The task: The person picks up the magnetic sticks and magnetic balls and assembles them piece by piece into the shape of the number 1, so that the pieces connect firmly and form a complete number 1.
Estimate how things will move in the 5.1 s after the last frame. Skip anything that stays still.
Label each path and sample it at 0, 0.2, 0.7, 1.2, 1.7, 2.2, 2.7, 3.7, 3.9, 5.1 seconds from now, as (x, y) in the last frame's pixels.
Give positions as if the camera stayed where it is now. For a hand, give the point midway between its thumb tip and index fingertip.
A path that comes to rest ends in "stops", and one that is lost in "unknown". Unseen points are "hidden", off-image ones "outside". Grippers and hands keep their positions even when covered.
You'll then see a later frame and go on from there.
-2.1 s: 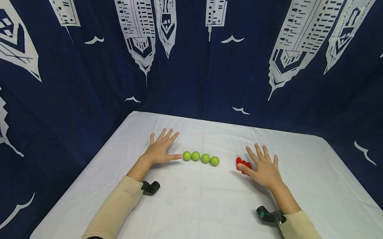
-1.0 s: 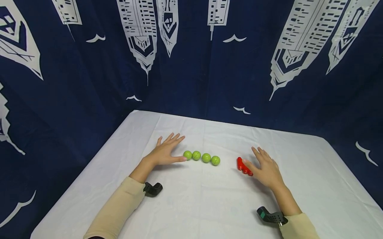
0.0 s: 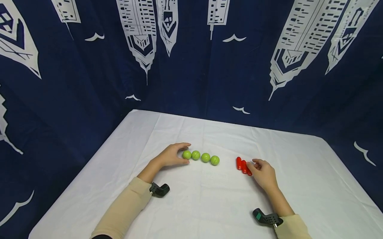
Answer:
red magnetic stick: (249, 170) (249, 170) (251, 170) (253, 170) (251, 168) (239, 166) (227, 164) (205, 165) (202, 165) (187, 162)
right hand: (255, 163) (255, 163) (256, 166) (257, 169) (255, 163) (242, 161) (231, 159) (208, 160) (206, 161) (191, 160)

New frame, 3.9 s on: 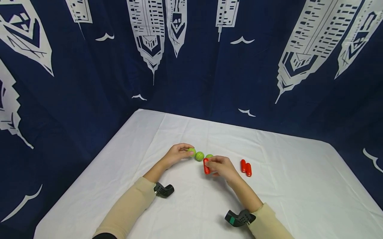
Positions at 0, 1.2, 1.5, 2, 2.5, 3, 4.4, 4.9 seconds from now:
green magnetic ball: (192, 152) (192, 151) (192, 151) (192, 151) (192, 152) (192, 151) (193, 147) (188, 142)
red magnetic stick: (206, 166) (192, 163) (189, 163) (191, 163) (190, 164) (190, 162) (192, 157) (189, 153)
right hand: (210, 162) (195, 160) stops

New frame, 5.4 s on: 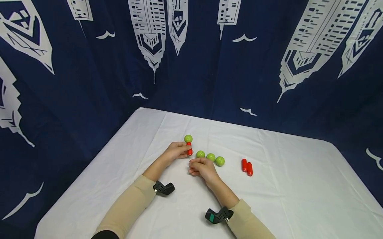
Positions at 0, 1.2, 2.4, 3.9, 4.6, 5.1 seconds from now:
green magnetic ball: (200, 155) (200, 155) (201, 154) (190, 159) stops
right hand: (194, 163) (206, 146) (203, 152) (194, 158) stops

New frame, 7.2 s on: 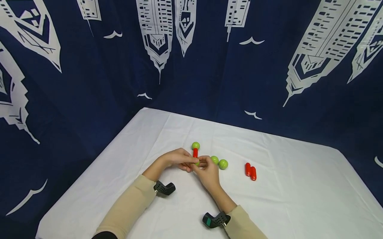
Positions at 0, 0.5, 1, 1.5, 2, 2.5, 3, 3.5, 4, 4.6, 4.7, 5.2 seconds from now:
red magnetic stick: (253, 173) (253, 173) (253, 173) (253, 173) (253, 173) (253, 173) (253, 173) (254, 173) (257, 175) (258, 171) (257, 168) (254, 157)
right hand: (199, 161) (200, 160) (199, 159) (212, 153) (228, 148) (249, 150) (259, 163) (260, 170) (262, 174) (263, 169) (262, 166) (259, 155)

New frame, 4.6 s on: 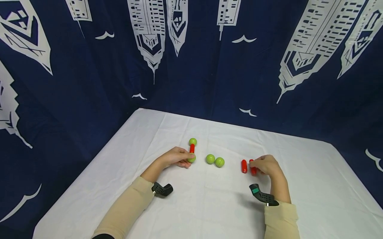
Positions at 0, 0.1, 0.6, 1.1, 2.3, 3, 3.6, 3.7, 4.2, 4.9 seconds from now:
red magnetic stick: (253, 167) (253, 165) (249, 154) (240, 152) (227, 153) (217, 156) (208, 160) (207, 161) (196, 168) (188, 170)
right hand: (258, 165) (257, 163) (254, 152) (246, 149) (232, 150) (221, 154) (213, 158) (211, 159) (200, 166) (192, 168)

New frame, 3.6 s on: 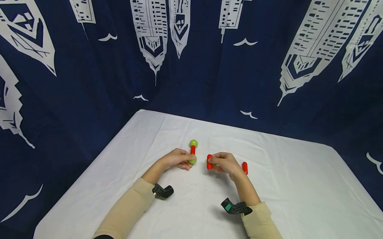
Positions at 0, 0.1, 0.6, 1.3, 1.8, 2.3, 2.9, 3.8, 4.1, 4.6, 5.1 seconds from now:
red magnetic stick: (209, 162) (208, 163) (197, 170) (189, 171) (189, 169) (190, 168) (191, 168) (193, 166) stops
right hand: (214, 160) (212, 160) (200, 167) (193, 170) (193, 168) (194, 166) (195, 166) (194, 168) (194, 167) (197, 168) (213, 154)

